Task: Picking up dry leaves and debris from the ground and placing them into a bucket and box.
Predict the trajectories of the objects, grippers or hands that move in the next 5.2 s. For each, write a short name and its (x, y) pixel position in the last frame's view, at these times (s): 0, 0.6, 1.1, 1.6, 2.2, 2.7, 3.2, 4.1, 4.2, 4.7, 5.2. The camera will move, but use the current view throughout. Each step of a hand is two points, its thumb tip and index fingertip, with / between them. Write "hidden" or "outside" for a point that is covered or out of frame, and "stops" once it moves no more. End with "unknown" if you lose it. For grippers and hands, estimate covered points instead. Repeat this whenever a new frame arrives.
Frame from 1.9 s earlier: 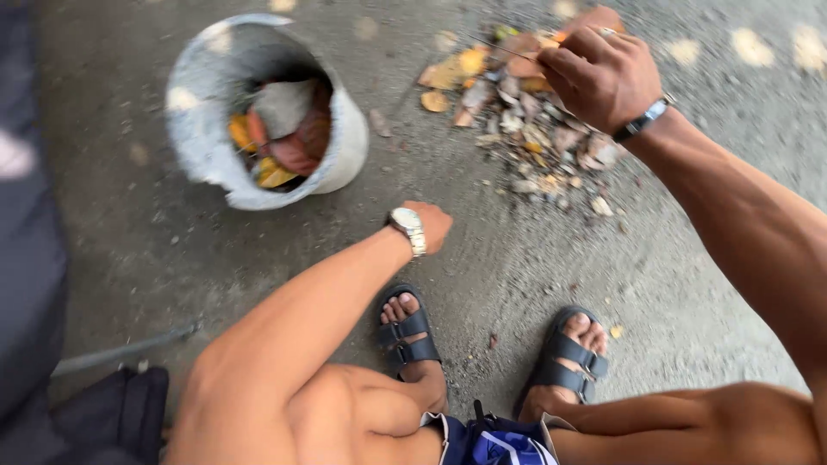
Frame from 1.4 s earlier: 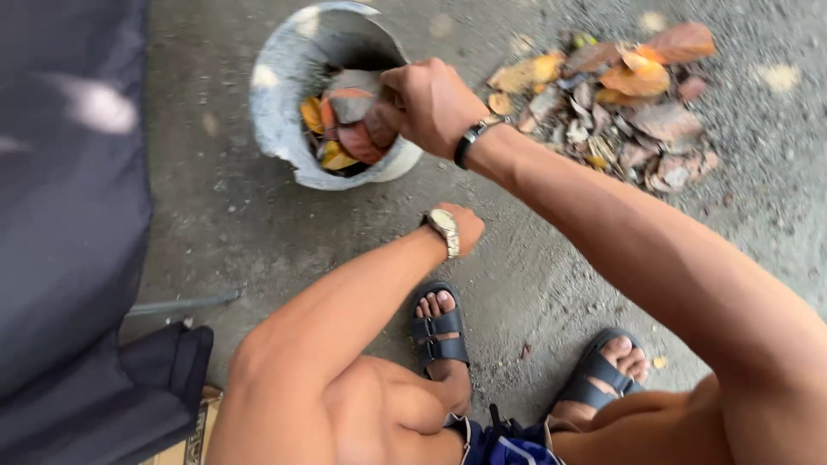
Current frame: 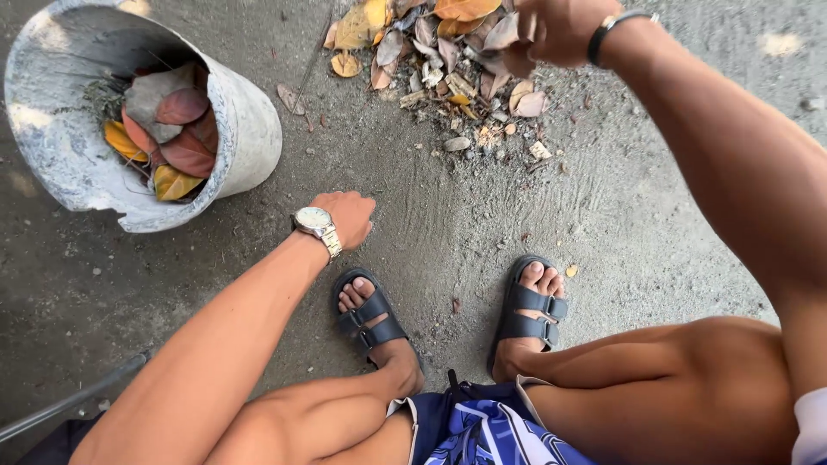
long brown dry leaf: (509, 44) (477, 22) (236, 77) (214, 126) stops
small bunch of pale tan leaves: (526, 99) (526, 99) (526, 99) (526, 99) (523, 101) (527, 103) (504, 64) (243, 79) (168, 99) (189, 113) (189, 113)
left hand: (367, 225)/(361, 214) (368, 216)/(366, 209) (368, 212)/(369, 205) (375, 218)/(371, 207) (366, 226)/(361, 213) (371, 227)/(364, 216) (373, 221)/(366, 211) (335, 254)/(330, 244) (329, 259)/(324, 249) (377, 218)/(373, 209) (374, 225)/(369, 216)
right hand: (527, 49)/(523, 38) (523, 26)/(511, 26) (267, 68)/(262, 57) (495, 83)/(515, 83) (546, 108)/(528, 117) (538, 112)/(529, 101) (508, 61)/(504, 32) (239, 92)/(236, 83) (217, 98)/(199, 75) (566, 73)/(553, 54) (555, 50)/(527, 43)

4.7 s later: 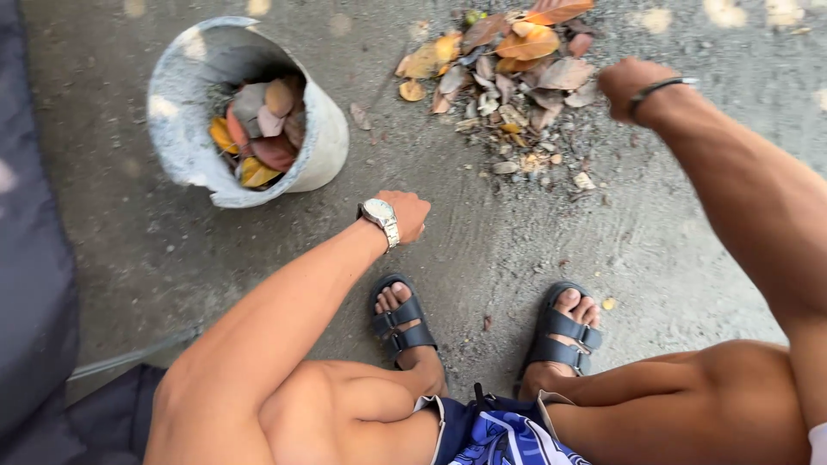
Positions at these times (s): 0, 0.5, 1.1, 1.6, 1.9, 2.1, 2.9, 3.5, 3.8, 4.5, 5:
large orange leaf: (527, 45) (527, 45) (524, 53) (564, 92) (563, 93) (561, 93) (580, 127) (583, 138) stops
left hand: (419, 223)/(416, 215) (416, 229)/(412, 222) (397, 249)/(392, 238) (419, 226)/(416, 214) (416, 228)/(412, 216) (414, 229)/(411, 216) (423, 234)/(423, 226) (418, 233)/(419, 227) (420, 229)/(420, 220) (421, 230)/(420, 224) (419, 233)/(417, 227)
right hand: (610, 106)/(598, 90) (600, 85)/(575, 78) (566, 77)/(544, 53) (577, 78)/(577, 78) (573, 76)/(568, 79) (575, 73)/(568, 78) (584, 107)/(585, 105) (589, 119)/(596, 121) (587, 120)/(592, 121) (587, 117)/(592, 121) (585, 118)/(585, 120)

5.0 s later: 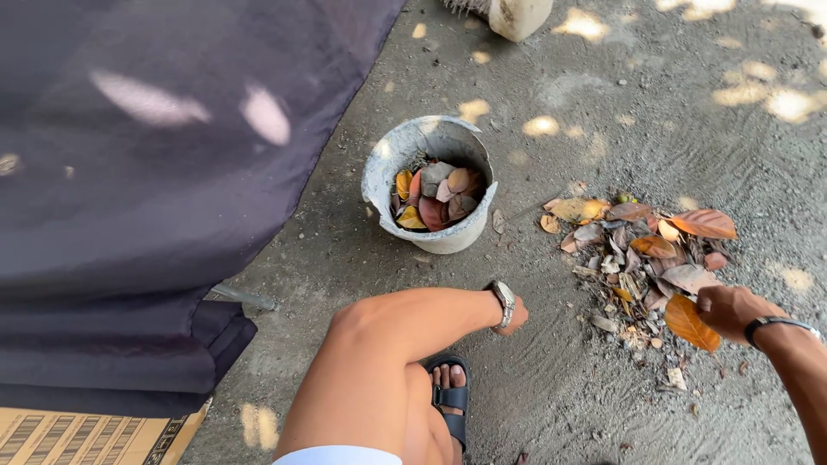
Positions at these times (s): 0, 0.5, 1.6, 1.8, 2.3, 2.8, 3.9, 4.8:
large orange leaf: (691, 323) (688, 318) (686, 313) (686, 315) (688, 314) (690, 316) (615, 208) (443, 202)
left hand: (501, 325)/(500, 321) (500, 322)/(502, 317) (503, 318)/(503, 312) (505, 320)/(505, 311) (507, 318)/(506, 310) (507, 319)/(507, 310) (507, 317)/(507, 313) (513, 325)/(517, 318)
right hand: (703, 309)/(701, 312) (697, 305)/(701, 307) (697, 297)/(702, 304) (701, 299)/(704, 302) (709, 303)/(707, 301) (708, 304)/(706, 297) (650, 207)/(645, 206) (518, 197)/(512, 182)

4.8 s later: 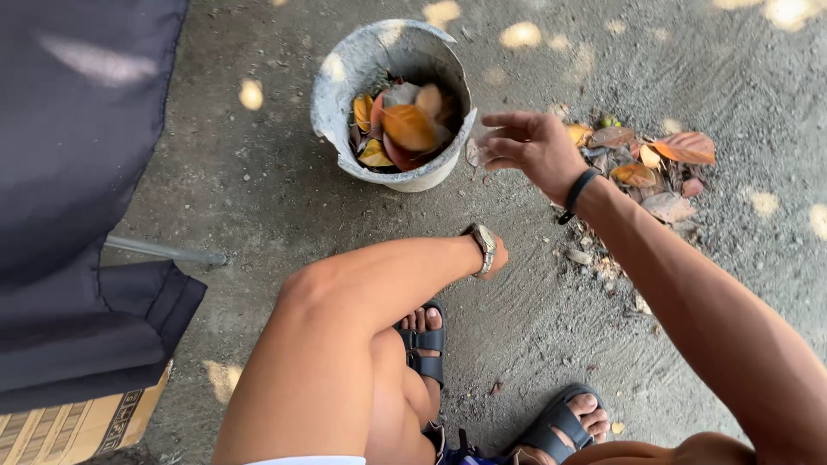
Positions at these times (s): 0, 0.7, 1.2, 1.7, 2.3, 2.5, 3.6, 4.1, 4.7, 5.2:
broad grey-brown leaf: (668, 207) (668, 207) (681, 214) (630, 217) (547, 257) (532, 262) (409, 62) stops
left hand: (481, 270)/(484, 261) (463, 269)/(464, 265) (464, 276)/(463, 274) (498, 250)/(505, 234) (545, 237)/(535, 232) (533, 245)/(528, 240) (367, 82)/(363, 62) (514, 145)/(513, 136) (476, 167)/(482, 157) (488, 126)/(490, 116)
right hand: (490, 139)/(483, 120) (716, 249)/(685, 229) (637, 223)/(620, 196) (615, 197)/(605, 181) (556, 238)/(550, 226) (619, 227)/(637, 219) (683, 223)/(676, 232) (672, 241)/(686, 247) (659, 227)/(655, 233) (644, 226)/(641, 234)

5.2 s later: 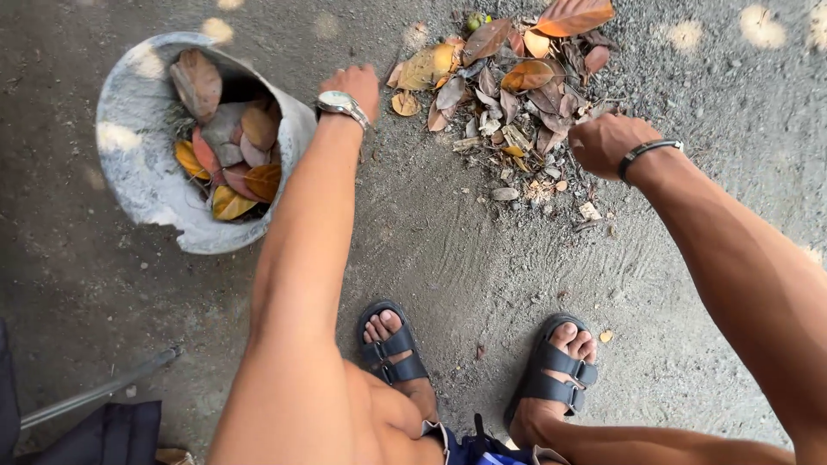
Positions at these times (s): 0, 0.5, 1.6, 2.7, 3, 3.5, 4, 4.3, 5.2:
yellow-tan dry leaf: (425, 67) (425, 67) (425, 67) (425, 67) (425, 67) (425, 67) (442, 62) (441, 68) (445, 93)
small orange-brown leaf: (527, 75) (527, 75) (527, 75) (527, 75) (527, 75) (527, 75) (527, 75) (534, 79) (582, 111)
left hand: (364, 91)/(361, 76) (371, 96)/(372, 92) (468, 28)/(476, 17) (239, 134)/(225, 135) (317, 40)/(310, 45) (414, 89)/(430, 67) (430, 116)/(444, 102) (432, 132)/(435, 118) (434, 97)/(424, 103)
right hand: (578, 142)/(579, 148) (622, 147)/(622, 157) (703, 204)/(696, 199) (624, 110)/(615, 108) (641, 116)/(635, 114) (619, 132)/(614, 134) (568, 94)/(543, 85) (552, 109)/(527, 51) (603, 120)/(609, 123)

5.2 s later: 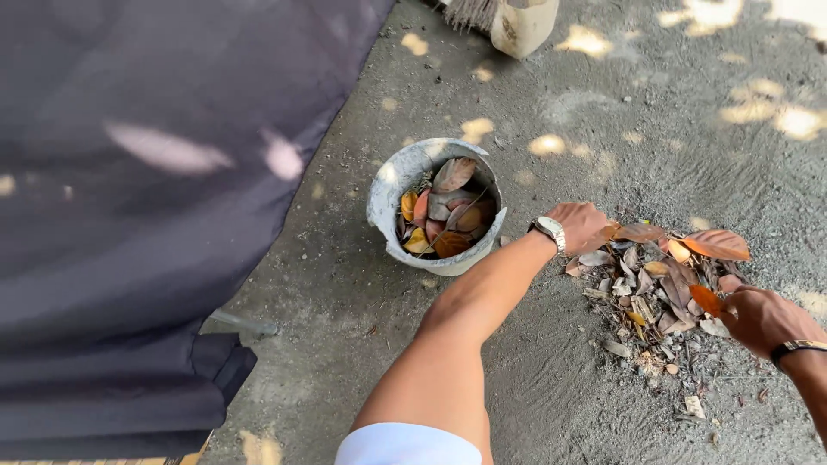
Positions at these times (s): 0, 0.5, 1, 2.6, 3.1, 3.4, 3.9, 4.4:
yellow-tan dry leaf: (607, 231) (581, 236) (590, 243) hidden hidden (441, 196) stops
small orange-brown leaf: (706, 300) (706, 295) (689, 301) hidden hidden hidden hidden hidden
left hand: (595, 232)/(585, 233) (580, 243)/(577, 227) (587, 229)/(594, 225) (450, 174)/(443, 166) (489, 157)/(482, 152) (577, 191)/(594, 170) (545, 227)/(553, 227) (524, 240)/(525, 238)
right hand: (725, 311)/(729, 318) (736, 291)/(733, 289) (718, 294)/(717, 301) unknown

